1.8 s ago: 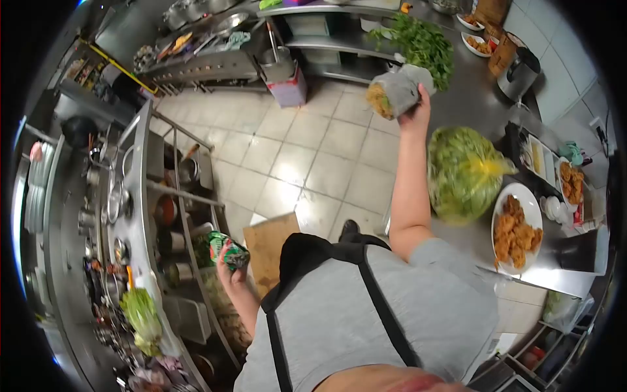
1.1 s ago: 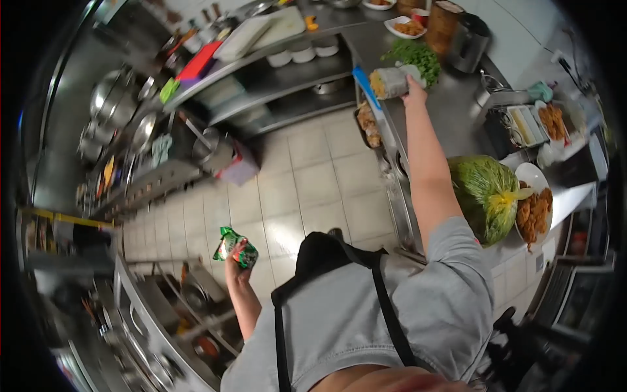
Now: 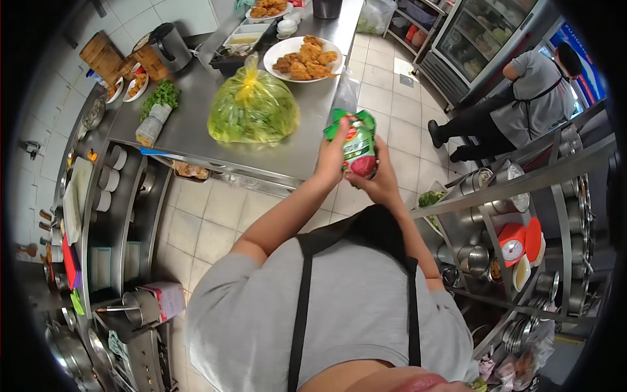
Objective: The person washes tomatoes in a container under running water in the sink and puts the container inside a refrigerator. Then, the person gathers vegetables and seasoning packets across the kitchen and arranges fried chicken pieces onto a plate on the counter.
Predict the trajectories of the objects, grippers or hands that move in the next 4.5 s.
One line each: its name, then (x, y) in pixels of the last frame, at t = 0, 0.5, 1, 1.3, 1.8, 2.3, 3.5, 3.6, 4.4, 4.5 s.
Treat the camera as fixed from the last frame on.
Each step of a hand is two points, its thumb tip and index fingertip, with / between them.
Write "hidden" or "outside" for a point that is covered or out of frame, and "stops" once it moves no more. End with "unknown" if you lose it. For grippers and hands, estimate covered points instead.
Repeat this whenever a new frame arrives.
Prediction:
green tomato paste packets: (357, 143) (432, 123) (432, 61) (441, 57) (360, 22) (323, 28) stops
small white plate of fried chicken: (267, 9) (267, 9) (267, 9) (267, 9) (270, 9) (285, 2) outside outside outside (348, 1)
fried chicken piece: hidden hidden hidden hidden hidden hidden outside outside (358, 3) (351, 8)
left hand: (340, 119)/(352, 124) (437, 102)/(437, 107) (343, 6)/(340, 8) (289, 8)/(289, 10) (280, 9)/(271, 12) (299, 4)/(291, 6) outside outside (372, 2)/(369, 4) (370, 3)/(367, 4)
right hand: (346, 177)/(369, 136) (427, 130)/(446, 118) (438, 59)/(436, 58) (443, 55)/(441, 53) (379, 15)/(369, 9) (346, 24)/(332, 12) outside outside outside outside

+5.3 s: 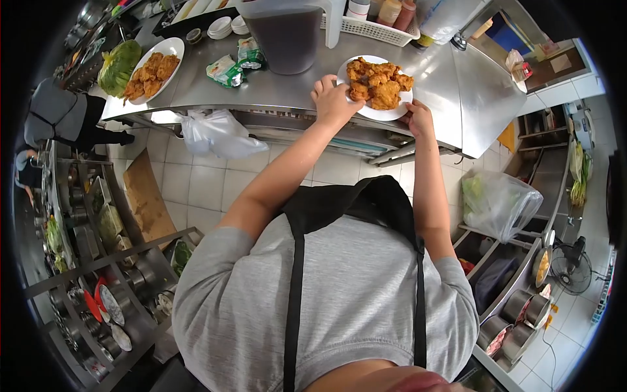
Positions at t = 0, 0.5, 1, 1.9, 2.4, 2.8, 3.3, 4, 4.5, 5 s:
fried chicken piece: (359, 92) (353, 92) (350, 86) (145, 79) (154, 55) (136, 62) stops
fried chicken drumstick: hidden hidden hidden hidden hidden (123, 64) (145, 62) (138, 57) (142, 55) (135, 49)
left hand: (359, 99)/(350, 93) (345, 87)/(330, 90) (342, 75)/(328, 84) (136, 86)/(140, 91) (153, 50)/(150, 49) (103, 120)/(103, 119) (132, 133)/(132, 135) (126, 140)/(124, 140) (122, 158)/(120, 158) (118, 159)/(116, 159)
right hand: (408, 101)/(403, 96) (408, 99)/(404, 95) (407, 103)/(412, 93) (370, 104)/(371, 92) (223, 76)/(216, 72) (157, 61)/(155, 58) (145, 61)/(151, 51) (144, 47)/(149, 44) (139, 55)/(149, 47) (138, 41)/(141, 41)

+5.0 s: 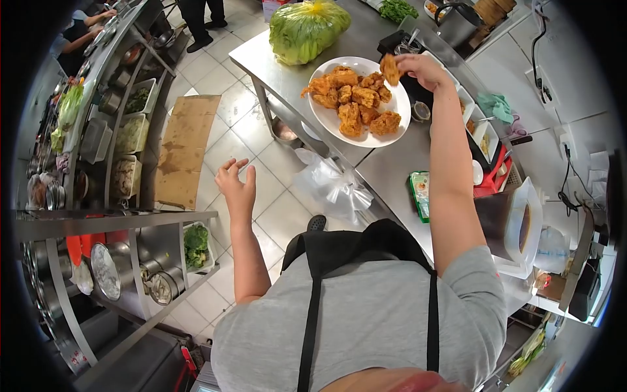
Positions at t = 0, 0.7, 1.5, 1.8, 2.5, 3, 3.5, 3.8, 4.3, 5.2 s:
small white plate of fried chicken: (479, 278) (479, 278) (479, 278) (479, 278) (480, 281) (501, 299) (525, 294) (530, 286) stops
fried chicken drumstick: (390, 69) (391, 65) (515, 308) (488, 305) (479, 294) (501, 310) (525, 302) (530, 294) hidden hidden
left hand: (252, 168)/(246, 162) (268, 163)/(263, 155) (432, 266)/(433, 260) (458, 292)/(458, 289) (472, 277)/(470, 261) (500, 290)/(498, 277) (528, 285)/(524, 283) (533, 278)/(529, 275) (521, 303)/(519, 296) (361, 347)/(353, 333)
right hand: (399, 64)/(394, 62) (403, 58)/(403, 58) (519, 301)/(518, 300) (481, 296)/(482, 298) (479, 299)/(481, 295) (496, 314)/(497, 312) (521, 303)/(522, 301) (526, 295)/(526, 293) (535, 303)/(534, 300) (457, 282)/(463, 269)

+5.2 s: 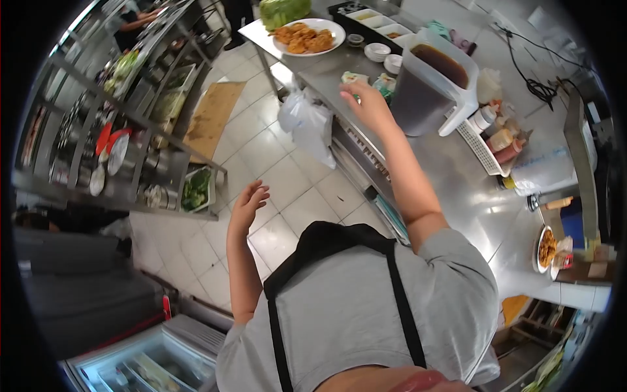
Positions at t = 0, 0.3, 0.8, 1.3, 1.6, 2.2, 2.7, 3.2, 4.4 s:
plastic pitcher of dark drink: (431, 86) (431, 86) (466, 135) (522, 237) (532, 265) (548, 264) stops
left hand: (263, 187)/(264, 180) (299, 149)/(303, 142) unknown
right hand: (351, 97)/(353, 84) (442, 104)/(482, 111) (517, 163)/(520, 168) (544, 282)/(546, 272) (552, 307)/(554, 297) (555, 303)/(547, 307) (560, 305)/(552, 300) (465, 348)/(461, 347) (550, 303)/(555, 297)

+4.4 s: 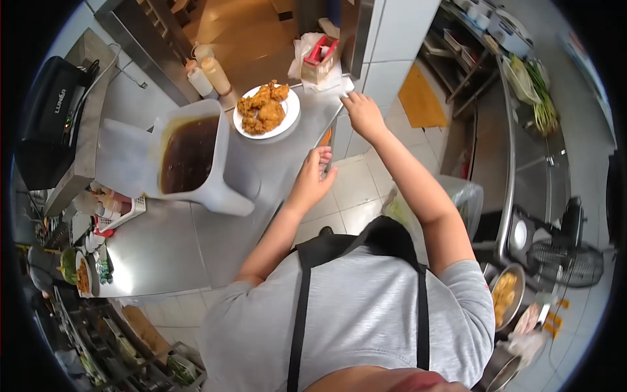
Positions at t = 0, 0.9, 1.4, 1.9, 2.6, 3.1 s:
small white plate of fried chicken: (266, 111) (266, 111) (266, 111) (261, 113) (264, 100) (275, 85)
plastic pitcher of dark drink: (198, 159) (198, 159) (198, 159) (203, 168) (208, 164) (229, 135)
fried chicken drumstick: (271, 115) (271, 115) (271, 115) (269, 116) (274, 100) (285, 84)
left hand: (335, 171)/(328, 153) (327, 102)/(316, 93) (242, 232)/(237, 231) (207, 222)/(208, 197) (218, 209)/(215, 193) (237, 174)/(234, 159)
right hand: (349, 110)/(343, 98) (314, 41)/(308, 37) (285, 48)/(282, 48) (286, 99)/(285, 96) (281, 82)/(283, 82) (293, 69)/(297, 71)

